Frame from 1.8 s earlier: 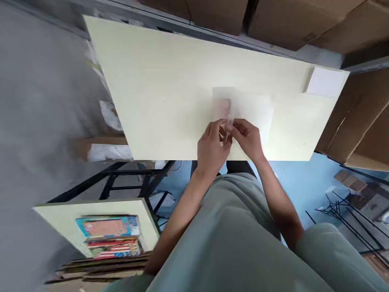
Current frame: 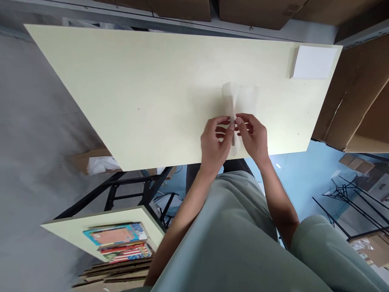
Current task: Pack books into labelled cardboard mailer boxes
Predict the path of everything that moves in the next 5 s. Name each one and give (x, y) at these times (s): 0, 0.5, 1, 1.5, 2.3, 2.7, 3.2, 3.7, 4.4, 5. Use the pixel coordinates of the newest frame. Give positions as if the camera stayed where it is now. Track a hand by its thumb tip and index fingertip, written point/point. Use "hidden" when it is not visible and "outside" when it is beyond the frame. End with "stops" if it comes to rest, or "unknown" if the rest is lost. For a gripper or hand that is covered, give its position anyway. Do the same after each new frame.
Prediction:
pink packet in translucent wrap: (232, 115) (240, 116) (234, 122) (179, 135) (118, 96) (89, 98) (94, 95) stops
labelled cardboard mailer box: hidden hidden hidden hidden hidden hidden (138, 287) (138, 287) (138, 287) (151, 276)
left hand: (231, 124)/(230, 121) (233, 116)/(230, 113) (237, 142)/(225, 133) (118, 187)/(127, 158) (58, 108)/(54, 94) (0, 149)/(4, 115) outside outside outside outside
right hand: (236, 118)/(233, 116) (256, 117)/(253, 113) (248, 135)/(242, 123) (179, 155)/(187, 146) (97, 107)/(102, 89) (74, 153)/(87, 126) outside outside outside outside

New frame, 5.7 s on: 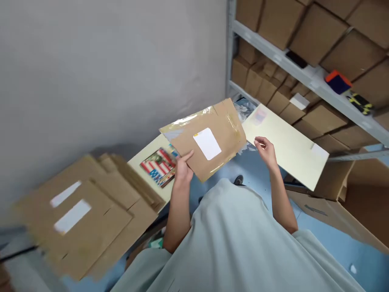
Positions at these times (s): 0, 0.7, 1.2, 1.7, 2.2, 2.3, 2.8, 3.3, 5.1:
labelled cardboard mailer box: (205, 140) (279, 135) (287, 135) (289, 136) (285, 140) (285, 140) (291, 137) (289, 139) (286, 141)
left hand: (194, 151)/(191, 149) (274, 119)/(271, 116) (278, 118)/(280, 116) (286, 121)/(286, 121) (284, 130)/(280, 124) (283, 131)/(280, 125) (292, 127)/(291, 124) (285, 127)/(285, 125) (287, 130)/(281, 125)
right hand: (254, 141)/(254, 139) (313, 145)/(314, 147) (310, 144)/(311, 145) (312, 139)/(310, 139) (309, 140)/(311, 140) (309, 140)/(313, 137) (309, 142)/(309, 142) (308, 140)/(308, 142) (303, 143)/(300, 145)

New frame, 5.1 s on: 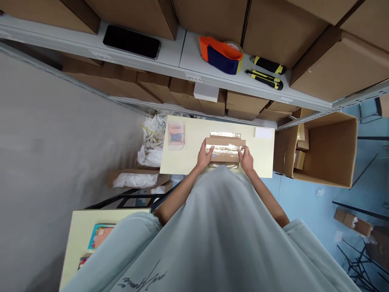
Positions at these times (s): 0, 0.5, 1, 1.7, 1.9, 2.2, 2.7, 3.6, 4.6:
orange and blue tape dispenser: (221, 55) (221, 55) (215, 54) (222, 143) (223, 145) (222, 154) (223, 162) (238, 160) (235, 149)
left hand: (213, 147)/(207, 138) (211, 143)/(204, 134) (213, 72)/(213, 55) (212, 157)/(212, 155) (214, 161)/(214, 159) (204, 148)/(207, 141) (218, 150)/(214, 151) (199, 144)/(196, 146) (205, 145)/(204, 145)
right hand: (239, 151)/(240, 150) (236, 143)/(238, 143) (223, 68)/(227, 54) (213, 156)/(215, 149) (216, 158)/(216, 151) (219, 165)/(220, 159) (223, 172)/(225, 168) (236, 166)/(243, 167) (232, 154)/(239, 152)

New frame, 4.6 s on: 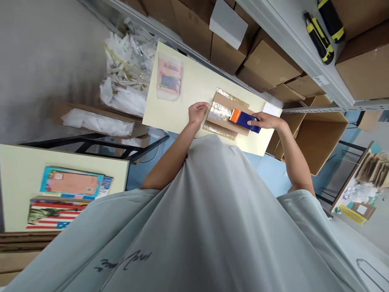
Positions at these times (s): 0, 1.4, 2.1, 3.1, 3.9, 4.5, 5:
orange and blue tape dispenser: (245, 121) (266, 132) hidden outside outside stops
left hand: (209, 105)/(207, 105) (215, 106)/(212, 106) (213, 107)/(210, 107) (274, 27)/outside (203, 109)/(199, 102) (224, 110)/(206, 105) (209, 103)/(206, 100)
right hand: (244, 125)/(248, 125) (266, 136)/(268, 135) unknown

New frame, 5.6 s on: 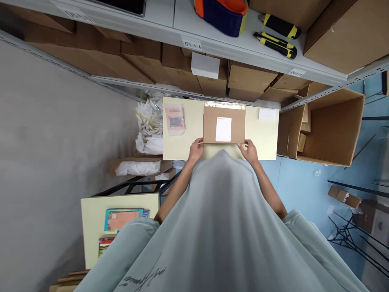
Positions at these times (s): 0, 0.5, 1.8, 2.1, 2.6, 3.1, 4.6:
pink packet in translucent wrap: (175, 119) (175, 119) (175, 119) (175, 119) (177, 120) (179, 119) (221, 121)
right hand: (237, 142)/(242, 140) (251, 121)/(242, 126) (253, 138)/(252, 142) (253, 136)/(253, 140) (241, 137)/(245, 137) (239, 146)/(241, 147) (227, 118)/(223, 114)

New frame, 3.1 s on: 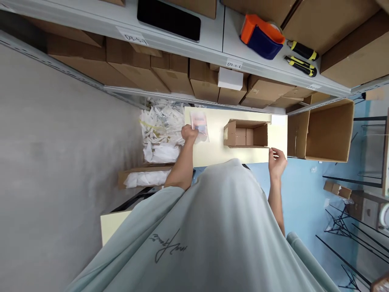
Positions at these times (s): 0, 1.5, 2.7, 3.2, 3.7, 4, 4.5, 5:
pink packet in translucent wrap: (199, 127) (257, 128) (254, 135) (249, 136) (252, 137) (248, 137) stops
left hand: (198, 132)/(194, 129) (261, 125)/(260, 124) (248, 135)/(252, 132) (244, 135)/(246, 132) (246, 136)/(249, 134) (244, 136)/(245, 128) (240, 140)/(240, 132) (246, 138)/(247, 127)
right hand: (272, 149)/(270, 149) (264, 126)/(256, 122) (264, 133)/(257, 131) (259, 134)/(251, 131) (264, 136)/(256, 133) (267, 136)/(262, 128) (268, 141)/(264, 135) (254, 140)/(249, 129)

